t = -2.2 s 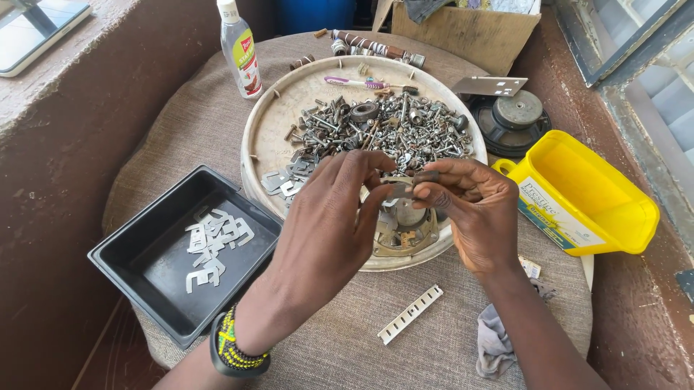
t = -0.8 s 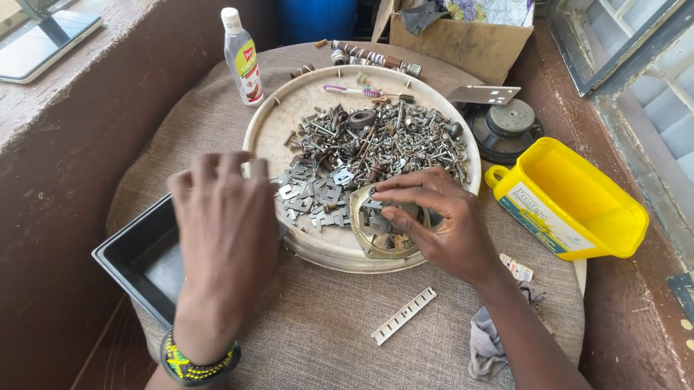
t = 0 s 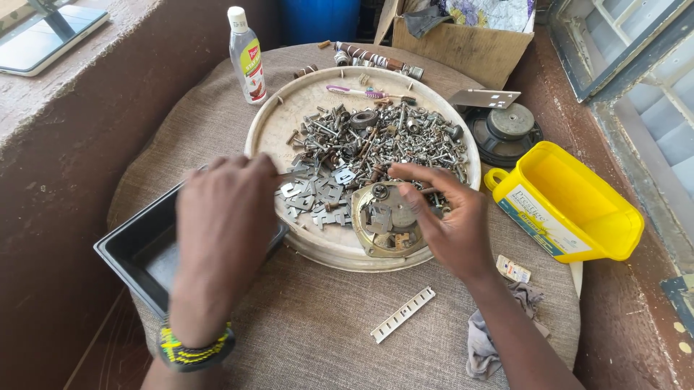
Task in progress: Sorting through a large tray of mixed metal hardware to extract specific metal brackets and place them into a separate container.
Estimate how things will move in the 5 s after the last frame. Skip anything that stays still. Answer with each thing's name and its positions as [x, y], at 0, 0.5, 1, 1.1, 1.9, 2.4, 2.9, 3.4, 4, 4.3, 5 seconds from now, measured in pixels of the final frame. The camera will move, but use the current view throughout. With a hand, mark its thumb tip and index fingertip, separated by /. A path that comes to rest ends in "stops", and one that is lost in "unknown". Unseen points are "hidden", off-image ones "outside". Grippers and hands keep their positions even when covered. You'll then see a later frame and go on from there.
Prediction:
flat E-shaped metal bracket: hidden hidden hidden hidden [369, 207] [372, 210] [375, 221] hidden hidden hidden hidden
left hand: [271, 177]/[266, 187] [373, 213]/[366, 182] [384, 199]/[374, 192] [376, 195]/[377, 186] [327, 175]/[329, 176] [366, 222]/[356, 225] [365, 199]/[369, 197] [279, 195]/[288, 197] [372, 221]/[372, 206] [356, 211]/[360, 206] [242, 197]/[243, 177]
right hand: [403, 189]/[397, 170] [385, 200]/[385, 183] [385, 204]/[384, 181] [385, 196]/[381, 180] [385, 198]/[379, 185] [375, 246]/[370, 195] [377, 249]/[382, 214] [378, 248]/[375, 212] [379, 244]/[377, 202] [397, 207]/[381, 201] [393, 206]/[384, 196]

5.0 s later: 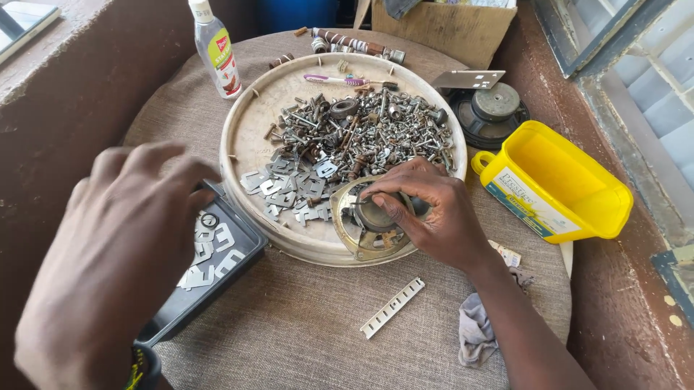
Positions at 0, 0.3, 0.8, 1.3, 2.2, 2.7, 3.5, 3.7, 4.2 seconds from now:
small brass-framed speaker: [371, 218] [377, 221] [377, 221] [376, 218] [365, 218] [373, 219] [373, 219] [373, 219] [391, 200]
left hand: [210, 202]/[213, 181] [403, 198]/[387, 172] [244, 200]/[236, 204] [348, 219]/[345, 206] [228, 193]/[235, 208] [266, 202]/[259, 178] [220, 207]/[207, 229] [246, 193]/[241, 200] [382, 212]/[377, 162]
right hand: [376, 201]/[366, 192] [390, 188]/[383, 179] [362, 225]/[357, 192] [365, 238]/[360, 194] [364, 253]/[365, 244] [380, 208]/[384, 195] [385, 191]/[376, 188] [375, 224]/[378, 157] [388, 232]/[396, 150]

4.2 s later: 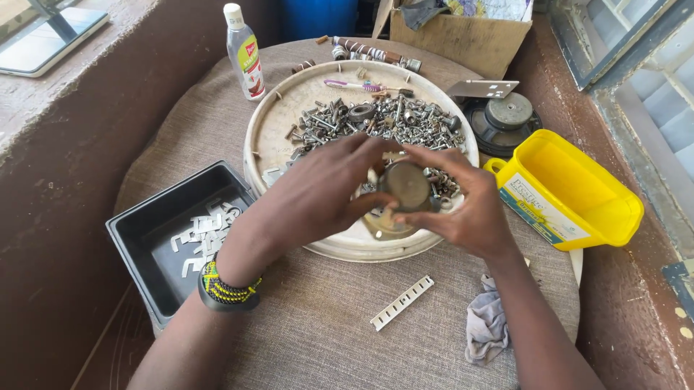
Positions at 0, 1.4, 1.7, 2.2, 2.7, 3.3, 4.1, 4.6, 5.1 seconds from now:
small brass-framed speaker: [403, 195] [393, 179] [407, 163] [416, 155] [421, 189] [391, 218] [382, 228] stops
left hand: [395, 203]/[391, 157] [411, 152]/[388, 101] [391, 167]/[380, 169] [393, 161]/[380, 187] [419, 265]/[387, 215] [362, 184]/[380, 169] [364, 176]/[378, 165] [264, 180]/[245, 210] [376, 204]/[389, 199]
right hand: [399, 224]/[410, 149] [429, 159]/[418, 135] [447, 165]/[438, 154] [465, 149]/[438, 143] [454, 173]/[441, 163] [420, 190]/[404, 181] [410, 173]/[404, 170] [401, 189]/[392, 185] [411, 214]/[400, 196]

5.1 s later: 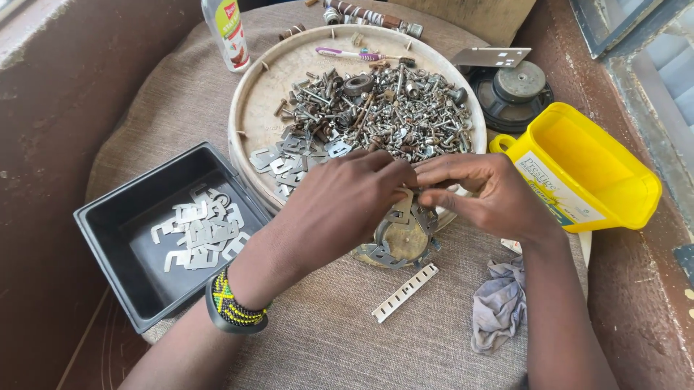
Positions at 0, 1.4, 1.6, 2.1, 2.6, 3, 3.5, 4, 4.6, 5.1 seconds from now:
flat E-shaped metal bracket: [401, 204] [419, 174] hidden hidden hidden hidden hidden hidden hidden hidden
flat E-shaped metal bracket: hidden hidden hidden hidden [429, 206] [432, 185] [424, 184] [274, 171] hidden hidden
left hand: [381, 193]/[397, 188] [396, 174]/[409, 164] [344, 154]/[352, 143] [314, 173]/[331, 174] [415, 214]/[404, 192] [422, 195]/[400, 189] [430, 202]/[397, 195] [276, 179]/[245, 192] [377, 202]/[370, 190] [416, 231]/[397, 201]
right hand: [422, 205]/[409, 183] [427, 169]/[425, 161] [414, 174]/[411, 155] [413, 187]/[411, 179] [433, 203]/[424, 183] [426, 165]/[426, 160] [424, 165]/[421, 158] [431, 156]/[423, 153] [419, 226]/[408, 187] [448, 195]/[438, 188]

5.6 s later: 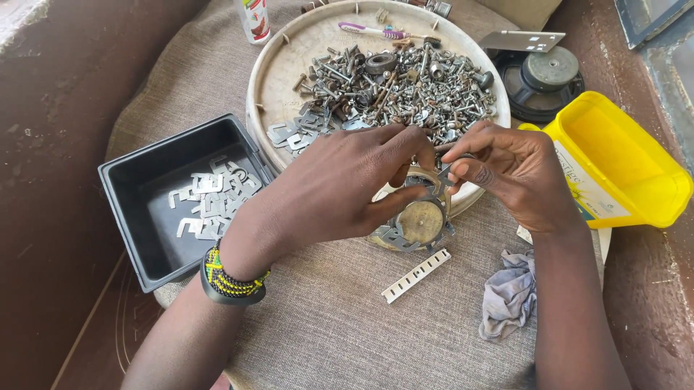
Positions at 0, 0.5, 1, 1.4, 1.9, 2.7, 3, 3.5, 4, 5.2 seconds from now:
flat E-shaped metal bracket: [453, 171] [473, 152] [464, 153] [450, 166] hidden hidden hidden hidden hidden hidden
left hand: [426, 193]/[426, 169] [422, 152]/[405, 163] [215, 130]/[211, 124] [351, 150]/[330, 129] [307, 174]/[323, 205] [409, 227]/[404, 189] [404, 217]/[392, 196] [417, 212]/[391, 198] [403, 184]/[391, 198] [410, 241]/[421, 209]
right hand: [452, 169]/[446, 162] [475, 141]/[470, 138] [465, 149]/[461, 141] [450, 169]/[451, 147] [440, 173]/[435, 158] [435, 190]/[429, 189] [441, 200]/[432, 189] [458, 163]/[450, 168] [419, 203]/[421, 117] [453, 226]/[455, 227]

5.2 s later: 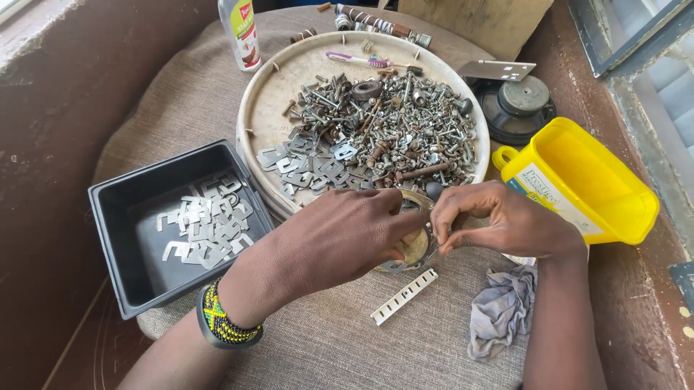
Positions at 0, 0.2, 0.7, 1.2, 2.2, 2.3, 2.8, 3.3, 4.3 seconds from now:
flat E-shaped metal bracket: [433, 238] [432, 229] [426, 207] [422, 208] hidden hidden [205, 179] [205, 179] hidden
left hand: [400, 259]/[410, 228] [392, 252]/[397, 238] [381, 246]/[387, 242] [214, 160]/[212, 160] [222, 173]/[227, 199] [196, 171]/[223, 158] [367, 228]/[375, 214] [375, 248]/[372, 227] [297, 173]/[307, 155]
right hand: [441, 245]/[442, 245] [440, 222]/[442, 217] [428, 190]/[409, 187] [421, 193]/[405, 190] [421, 197]/[412, 187] [421, 199]/[415, 191] [390, 285]/[377, 254] [402, 268]/[414, 269] [443, 169]/[439, 165]

